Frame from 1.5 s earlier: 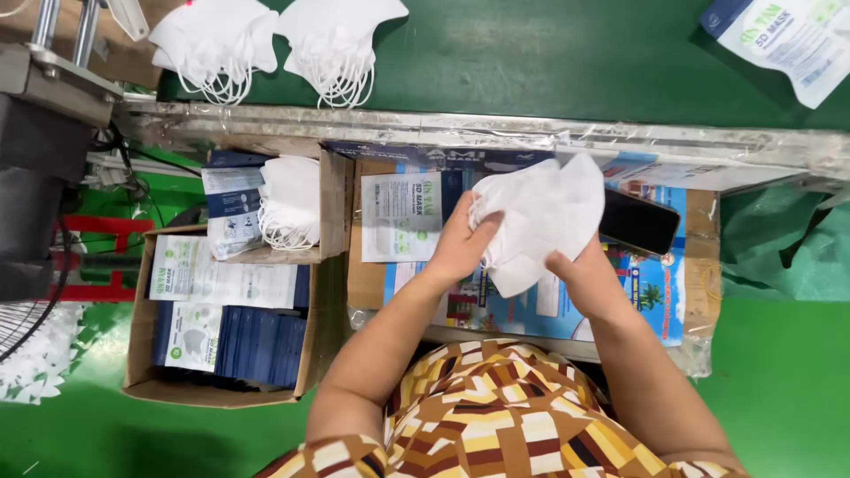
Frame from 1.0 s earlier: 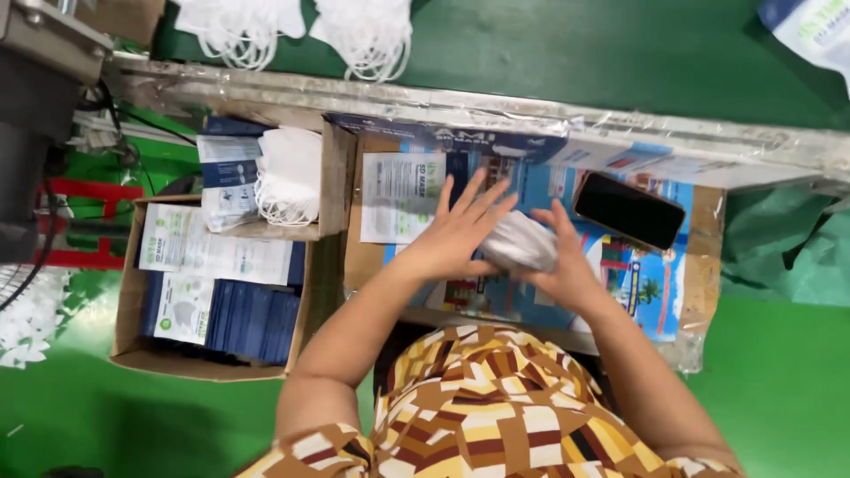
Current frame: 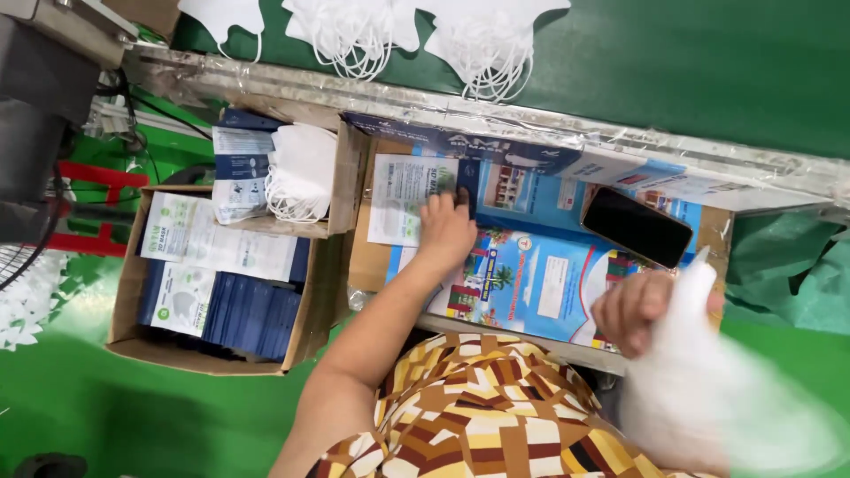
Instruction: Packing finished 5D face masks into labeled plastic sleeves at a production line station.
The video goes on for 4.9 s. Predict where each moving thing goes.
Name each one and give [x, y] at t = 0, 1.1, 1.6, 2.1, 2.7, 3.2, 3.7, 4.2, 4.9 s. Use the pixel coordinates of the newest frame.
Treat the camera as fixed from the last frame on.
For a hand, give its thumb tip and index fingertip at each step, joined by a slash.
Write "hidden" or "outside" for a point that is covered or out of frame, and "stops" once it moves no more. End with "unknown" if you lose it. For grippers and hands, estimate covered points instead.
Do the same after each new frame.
stack of white masks: [704, 385] [486, 236] [525, 210] [529, 218] hidden hidden hidden hidden hidden
labeled plastic mask sleeve: [417, 199] [452, 196] [512, 175] [471, 214] [497, 252] [493, 278] [512, 267] hidden hidden
bundle of labeled plastic sleeves: [223, 239] [223, 239] [223, 239] [223, 239] [223, 239] [223, 239] [223, 239] [223, 239] [245, 264]
left hand: [472, 224]/[461, 194] [484, 221]/[477, 217] [495, 225]/[492, 213] [517, 240]/[513, 233] [540, 235]/[530, 228] [518, 244]/[515, 236] [469, 244]/[468, 231] [235, 294]/[233, 297] [197, 262]/[205, 261]
right hand: [579, 264]/[571, 261] [501, 239]/[500, 229] [545, 207]/[555, 208] [516, 239]/[509, 230] [513, 289]/[502, 265] [527, 273]/[528, 258] [596, 236]/[598, 234] [642, 258]/[638, 270] [630, 251]/[626, 249]

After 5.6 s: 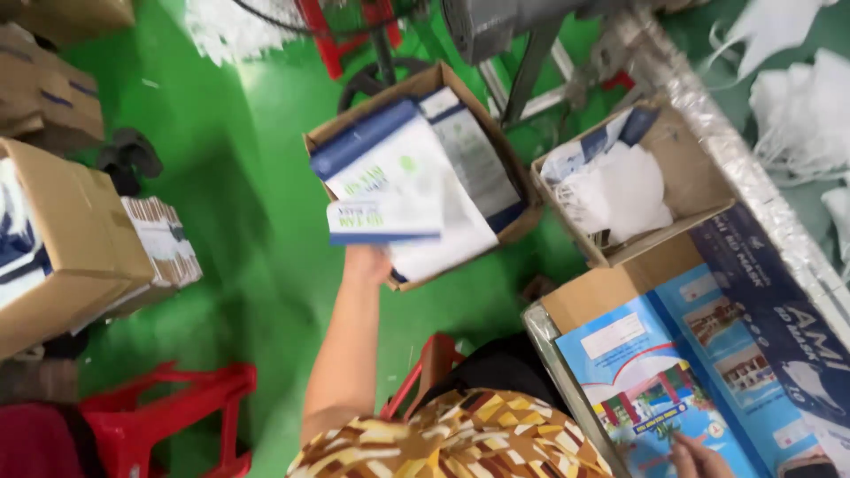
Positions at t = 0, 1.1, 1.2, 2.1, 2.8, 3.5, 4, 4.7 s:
stack of white masks: [839, 219] [839, 219] [839, 219] [839, 219] [839, 219] [839, 219] outside [645, 393]
bundle of labeled plastic sleeves: [398, 186] [729, 275] [720, 353] [698, 296] [736, 326] stops
left hand: [364, 215]/[382, 199] [635, 259]/[660, 243] [665, 310]/[694, 287] [622, 313]/[668, 316] [628, 307]/[637, 303] outside outside [656, 423]/[753, 422]
right hand: [680, 443]/[678, 433] [631, 470]/[634, 468] [662, 475]/[660, 469] [651, 440]/[651, 438] [669, 426]/[680, 411] [688, 452]/[695, 446] [706, 469]/[709, 454] [678, 441]/[754, 446]

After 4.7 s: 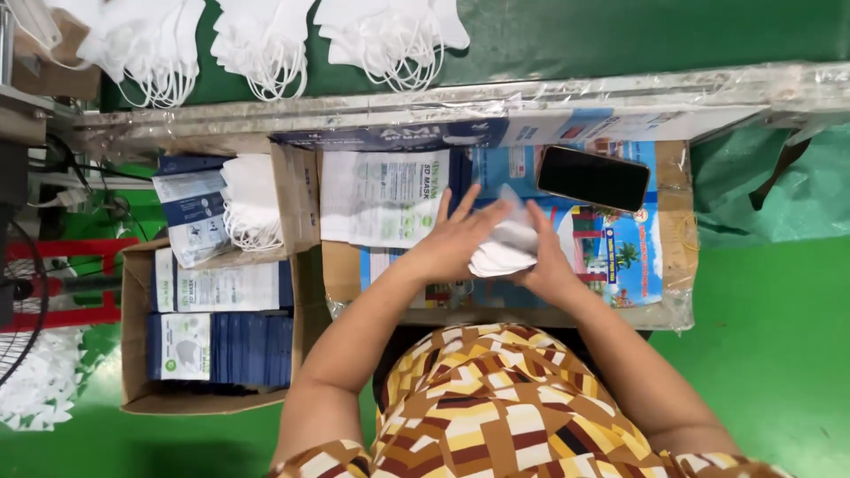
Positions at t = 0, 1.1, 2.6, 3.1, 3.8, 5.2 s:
stack of white masks: [506, 242] [562, 255] [529, 232] [496, 267] [517, 235] hidden
stack of white masks: [390, 35] [390, 35] [390, 35] [390, 35] [390, 35] [546, 22]
labeled plastic mask sleeve: hidden [407, 203] [403, 203] [408, 204] [471, 264] [811, 23]
left hand: [487, 274]/[506, 205] [460, 210]/[451, 182] [459, 216]/[450, 202] [465, 209]/[454, 211] [493, 223]/[486, 202] [594, 56]/outside
right hand: [511, 263]/[528, 213] [594, 268]/[582, 251] [545, 253]/[532, 220] [508, 269]/[506, 248] [506, 266]/[495, 258] [617, 205]/[596, 189]

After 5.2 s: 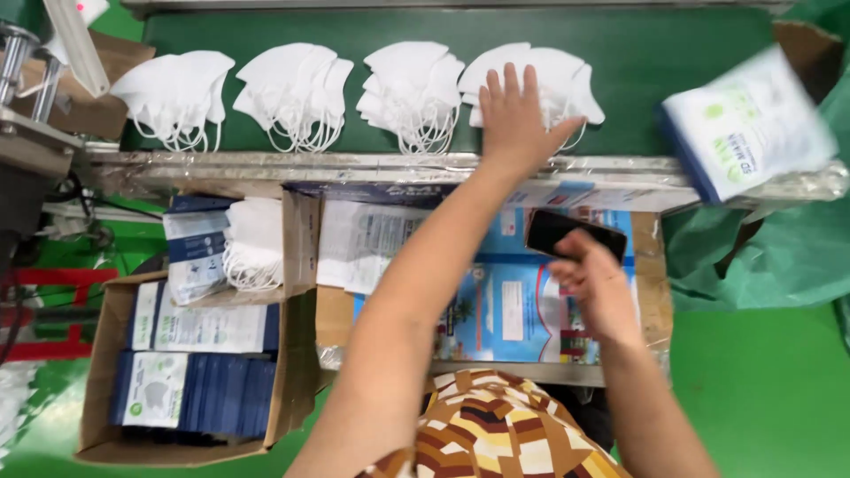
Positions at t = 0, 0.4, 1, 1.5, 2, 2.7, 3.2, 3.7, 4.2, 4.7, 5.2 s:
stack of white masks: [531, 88] [549, 139] [491, 279] [668, 356] [490, 302] [491, 311] hidden hidden hidden hidden hidden
stack of white masks: [412, 93] [412, 93] [412, 93] [412, 93] [412, 93] [412, 93] [412, 93] [412, 93] [412, 93] [556, 157] [492, 267]
labeled plastic mask sleeve: hidden hidden [397, 243] [392, 245] [396, 253] [455, 314] [462, 297] [469, 303] [720, 72] stops
left hand: [573, 120]/[525, 67] [512, 152]/[519, 129] [469, 297]/[490, 233] [430, 256]/[422, 231] [434, 252]/[426, 257] [472, 274]/[470, 273] [460, 258]/[454, 260] [473, 271]/[470, 267] [544, 131]/[525, 81] [525, 181]/[532, 161] [479, 308]/[489, 236]
right hand: [593, 252]/[574, 236] [595, 257]/[592, 230] [486, 297]/[512, 251] [542, 279]/[538, 270] [503, 303]/[503, 282] [489, 327]/[484, 316] [489, 303]/[486, 288] [501, 290]/[497, 278] [606, 235]/[616, 204] [610, 239]/[615, 202] [488, 297]/[515, 247]

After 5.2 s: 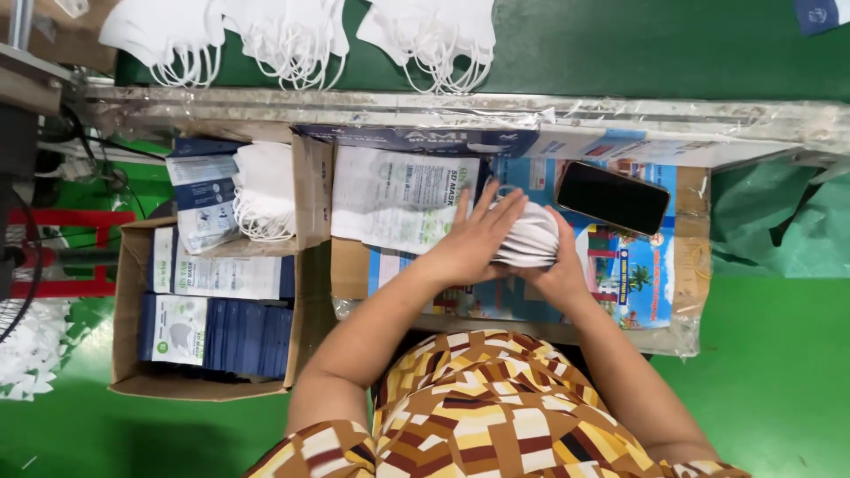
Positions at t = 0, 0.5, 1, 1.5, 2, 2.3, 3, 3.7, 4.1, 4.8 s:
stack of white masks: [526, 234] [611, 283] [539, 235] [526, 238] [557, 244] [541, 256] hidden hidden hidden hidden
stack of white masks: [429, 36] [429, 36] [429, 36] [429, 36] [429, 36] [429, 36] [429, 36] [429, 36] [591, 15] [533, 233]
labeled plastic mask sleeve: hidden [417, 200] [427, 205] [449, 196] [483, 209] [500, 261] [505, 272] [592, 158] outside hidden
left hand: [506, 275]/[522, 199] [474, 219]/[471, 197] [486, 233]/[477, 225] [491, 218]/[489, 210] [520, 254]/[509, 253] [519, 228]/[514, 192] [503, 212]/[496, 216] [486, 134]/[476, 106] [619, 70]/outside [502, 262]/[510, 185]
right hand: [515, 265]/[549, 212] [604, 258]/[600, 247] [563, 253]/[558, 225] [549, 258]/[541, 239] [546, 236]/[556, 234] [526, 276]/[521, 260] [530, 271]/[521, 257] [645, 220]/[637, 234] [618, 235]/[607, 217] [549, 252]/[559, 229]

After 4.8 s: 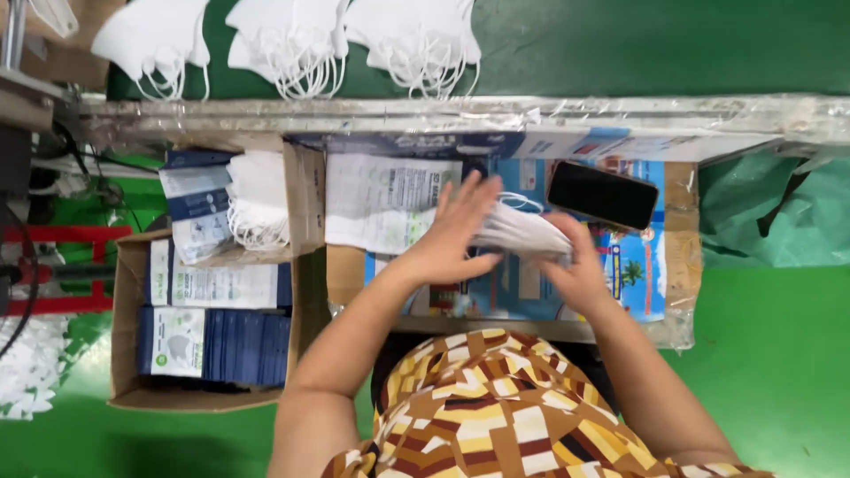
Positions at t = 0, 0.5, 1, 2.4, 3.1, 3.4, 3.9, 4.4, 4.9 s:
stack of white masks: [521, 231] [535, 257] [536, 232] [523, 243] hidden hidden hidden hidden hidden
stack of white masks: [414, 37] [414, 37] [414, 37] [414, 37] [414, 37] [414, 37] [414, 37] [581, 11] [567, 195]
labeled plastic mask sleeve: hidden [413, 212] [424, 212] [485, 259] [493, 281] [487, 260] [542, 237] outside outside
left hand: [493, 260]/[498, 183] [465, 223]/[473, 190] [470, 225]/[464, 218] [493, 221]/[490, 199] [506, 241]/[505, 237] [492, 219]/[484, 217] [562, 193]/[560, 176] [583, 55]/[581, 16] [511, 205]/[520, 157]
right hand: [540, 249]/[548, 227] [552, 266]/[555, 252] [555, 253]/[551, 223] [514, 272]/[504, 262] [524, 255]/[531, 223] [540, 258]/[539, 251] [589, 237]/[587, 232] [609, 214]/[602, 191] [578, 212]/[595, 173]

